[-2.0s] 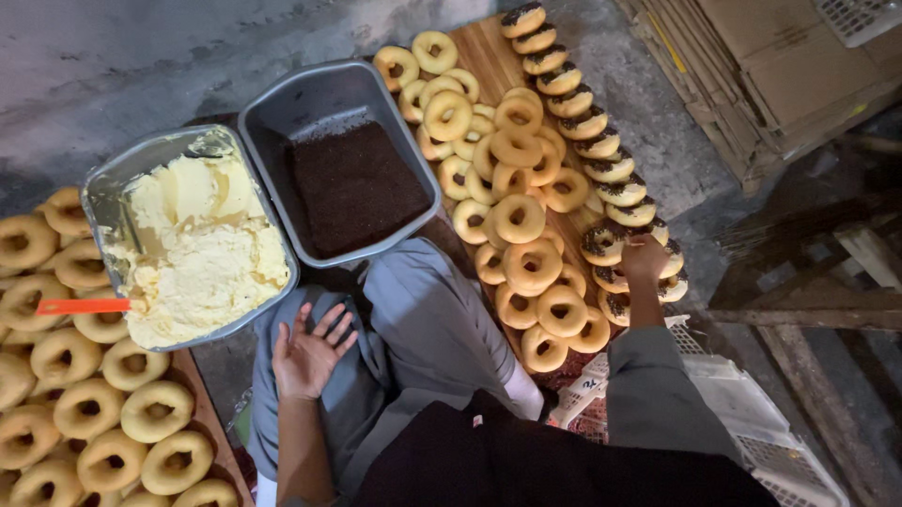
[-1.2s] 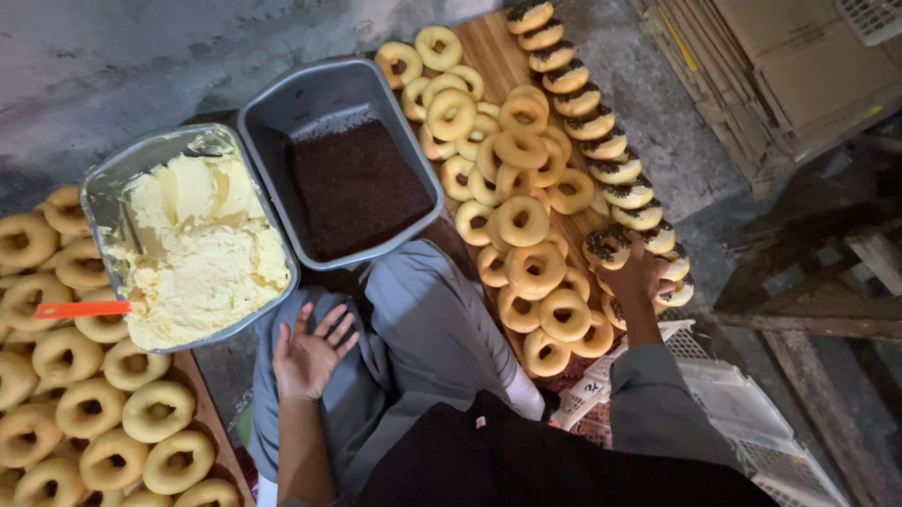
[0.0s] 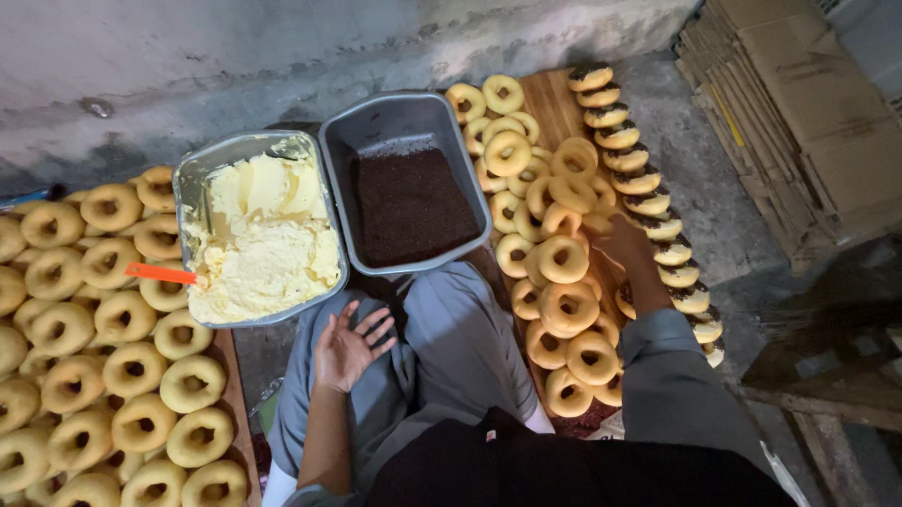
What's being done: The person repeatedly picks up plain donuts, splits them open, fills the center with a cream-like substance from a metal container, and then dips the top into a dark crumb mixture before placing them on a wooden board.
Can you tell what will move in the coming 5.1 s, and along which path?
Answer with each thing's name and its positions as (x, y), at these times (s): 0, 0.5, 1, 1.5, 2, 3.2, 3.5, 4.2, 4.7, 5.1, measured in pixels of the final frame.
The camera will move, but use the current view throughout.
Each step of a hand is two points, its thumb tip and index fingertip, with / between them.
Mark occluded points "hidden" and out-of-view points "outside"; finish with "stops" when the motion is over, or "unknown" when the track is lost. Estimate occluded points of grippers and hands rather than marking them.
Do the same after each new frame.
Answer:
ring donut: (600, 223) (595, 205) (583, 192) (347, 341) (257, 382) (216, 365) (232, 314) (253, 297) (256, 326) (270, 352)
ring donut: hidden hidden hidden (382, 351) (290, 384) (250, 379) (256, 365) (255, 369) (276, 362) (286, 359)
left hand: (330, 315)/(357, 303) (325, 322)/(352, 308) (326, 325)/(352, 312) (351, 321)/(384, 299) (255, 375)/(272, 340) (216, 382)/(238, 354) (223, 380)/(244, 353) (225, 386)/(242, 349) (246, 375)/(267, 344) (251, 359)/(274, 331)
right hand: (589, 242)/(610, 214) (581, 220)/(590, 205) (565, 203)/(572, 176) (395, 351)/(395, 321) (281, 392)/(271, 368) (256, 388)/(233, 376) (244, 339)/(235, 317) (261, 323)/(243, 299) (266, 355)/(249, 327) (301, 374)/(277, 353)

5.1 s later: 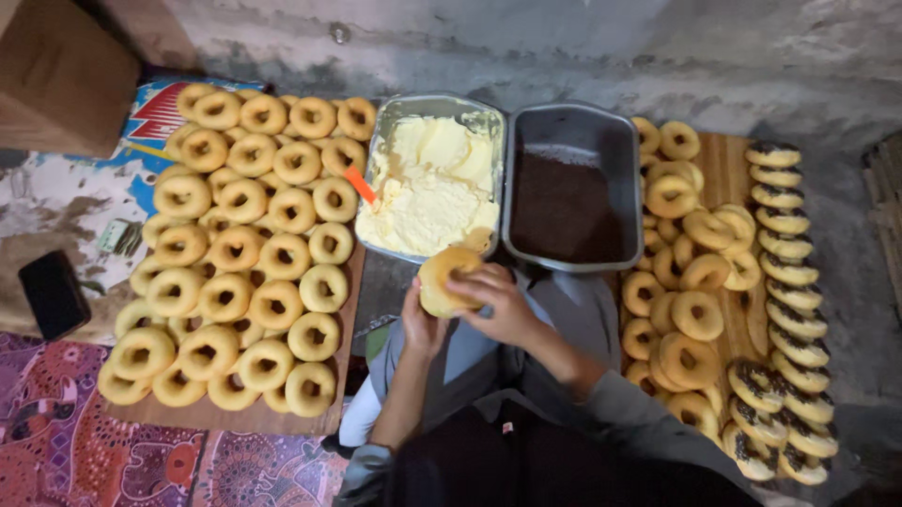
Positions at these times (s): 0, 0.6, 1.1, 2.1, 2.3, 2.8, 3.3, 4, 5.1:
ring donut: (455, 277) (544, 222) (566, 237) (764, 355) (756, 358) stops
ring donut: (438, 293) (466, 288) (484, 299) (505, 303) (529, 317) (566, 240) (557, 228) (770, 333) (760, 310)
left hand: (413, 281)/(436, 265) (429, 278)/(464, 266) (454, 285)/(490, 278) (470, 277)/(505, 270) (500, 284)/(532, 278) (473, 277)/(506, 272) (464, 281)/(497, 276) (467, 270)/(500, 265) (481, 264)/(508, 260)
right hand: (462, 308)/(455, 281) (546, 227)/(550, 204) (586, 231)/(577, 220) (801, 363)/(820, 351) (679, 312)/(681, 305) (586, 240)/(579, 231) (561, 237)/(557, 225) (801, 351)/(807, 341) (748, 289)/(787, 276)

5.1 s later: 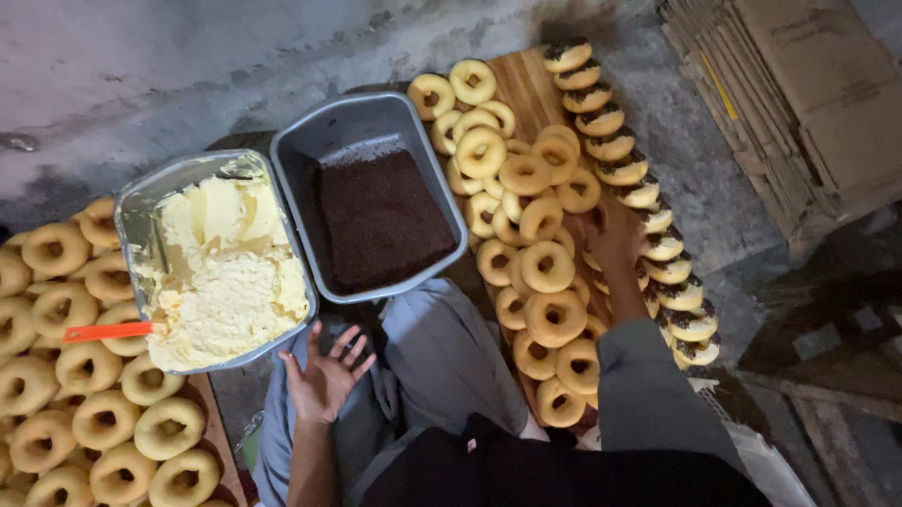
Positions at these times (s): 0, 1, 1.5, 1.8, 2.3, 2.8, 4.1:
ring donut: (598, 239) (600, 255) (602, 262) stops
ring donut: hidden (546, 157) (435, 222) (278, 403) (201, 470) (172, 455) (169, 375)
ring donut: hidden hidden (455, 240) (318, 386) (269, 428) (235, 428) (224, 415)
left hand: (278, 355)/(320, 323) (273, 359)/(313, 326) (303, 350)/(343, 312) (245, 385)/(304, 335) (202, 434)/(241, 386) (193, 437)/(227, 395) (191, 436)/(206, 407)
right hand: (578, 226)/(605, 199) (546, 190)/(551, 165) (446, 258)/(463, 222) (331, 398)/(310, 371) (274, 428)/(255, 403) (224, 441)/(196, 419) (224, 383)/(193, 370)

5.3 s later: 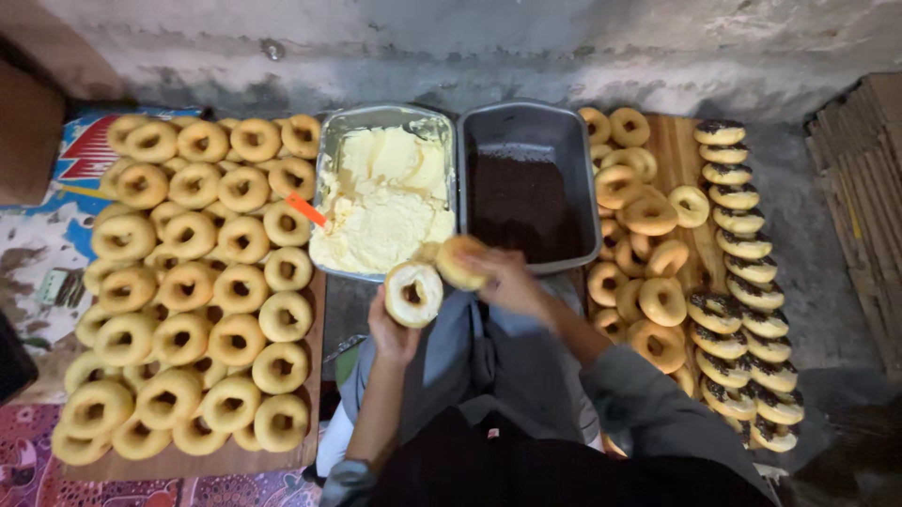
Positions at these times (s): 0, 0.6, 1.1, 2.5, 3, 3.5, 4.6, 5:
ring donut: (464, 262) (524, 225) (718, 278) (709, 288) stops
ring donut: (413, 294) (448, 318) (436, 312) (536, 221) (525, 241) (721, 271) (710, 252) (710, 257)
left hand: (380, 287)/(406, 271) (419, 307)/(446, 299) (410, 302)/(435, 292) (459, 288)/(483, 296) (455, 288)/(479, 295) (453, 282)/(480, 285) (454, 270)/(483, 273) (451, 273)/(480, 275)
right hand: (479, 289)/(468, 254) (528, 233)/(528, 216) (736, 296)/(743, 276) (527, 218)/(530, 210) (533, 223)/(525, 218) (754, 277)/(752, 266) (695, 256)/(739, 231) (669, 210)/(689, 195)

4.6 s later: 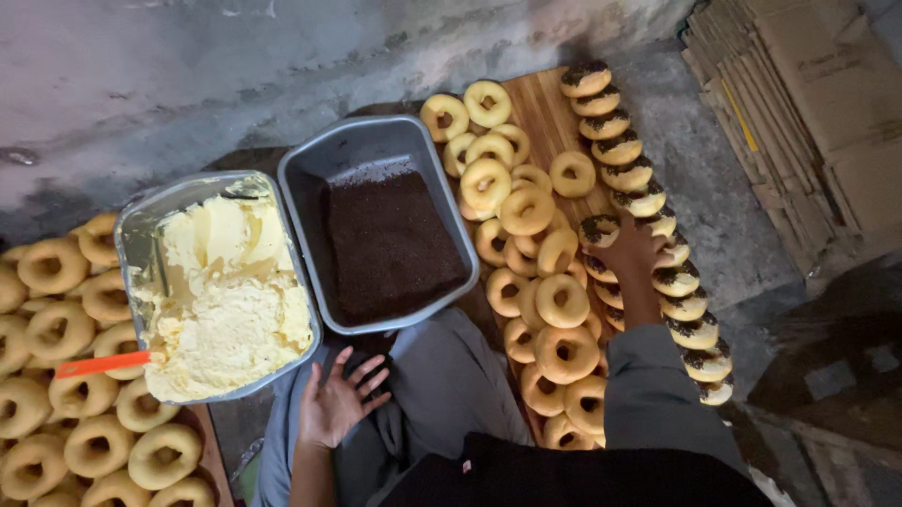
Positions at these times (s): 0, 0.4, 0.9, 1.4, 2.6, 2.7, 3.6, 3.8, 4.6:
ring donut: (527, 210) (527, 210) (520, 221) (396, 390) (233, 343) (232, 359) (212, 434) (219, 453) (267, 368)
ring donut: (572, 173) (569, 177) (527, 190) (354, 336) (231, 432) (230, 430) (240, 427) (224, 432) (273, 415)
left hand: (312, 363)/(353, 348) (309, 367)/(350, 351) (313, 369)/(349, 354) (335, 364)/(332, 338) (182, 470)/(203, 430) (176, 473)/(204, 430) (209, 457)/(219, 421) (208, 471)/(209, 430) (215, 449)/(244, 407)
right hand: (583, 248)/(621, 207) (550, 197)/(567, 175) (509, 226)/(525, 191) (398, 386)/(369, 328) (241, 375)/(209, 369) (236, 394)/(207, 383) (243, 457)/(202, 441) (228, 477)/(221, 443) (250, 401)/(242, 364)

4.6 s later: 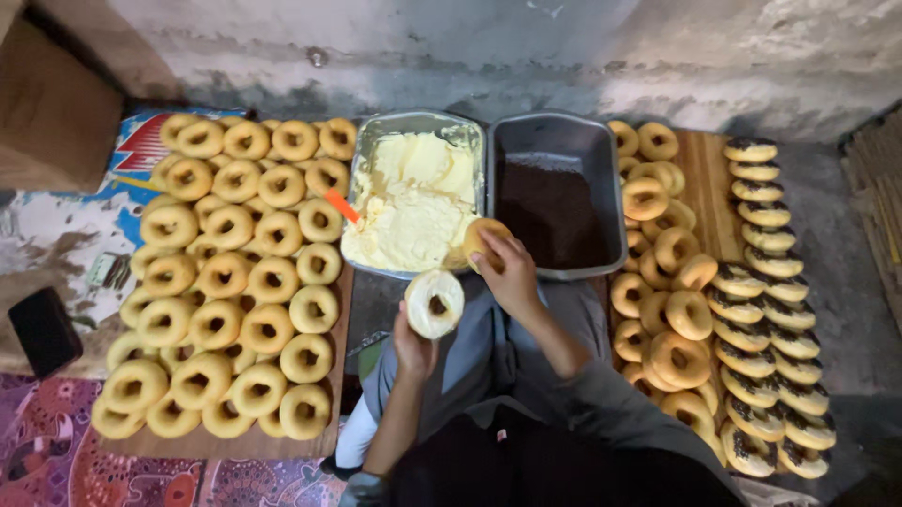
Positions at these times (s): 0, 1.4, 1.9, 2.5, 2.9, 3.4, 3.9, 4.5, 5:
ring donut: (488, 244) (744, 253) (737, 251) stops
ring donut: (434, 303) (463, 317) (474, 311) (563, 243) (544, 244) (679, 261) (730, 224) (728, 232) (728, 232)
ring donut: (695, 273) (695, 273) (695, 273) (695, 273) (695, 273) (695, 273) (695, 273) (699, 269) (669, 242)
ring donut: (675, 249) (675, 249) (675, 249) (675, 249) (675, 249) (675, 249) (675, 249) (675, 249) (662, 265)
left hand: (400, 302)/(425, 283) (442, 301)/(469, 293) (459, 299)/(484, 290) (467, 291)/(491, 287) (457, 293)/(481, 290) (459, 286)/(488, 282) (466, 280)/(493, 275) (464, 280)/(493, 275) (473, 288)/(498, 283)
right hand: (463, 265)/(473, 233) (766, 263)/(771, 248) (749, 255)/(763, 247) (578, 236)/(572, 227) (552, 256)/(540, 248) (717, 266)/(708, 256) (744, 223)/(760, 213) (701, 276)/(714, 251) (669, 247)/(691, 237)

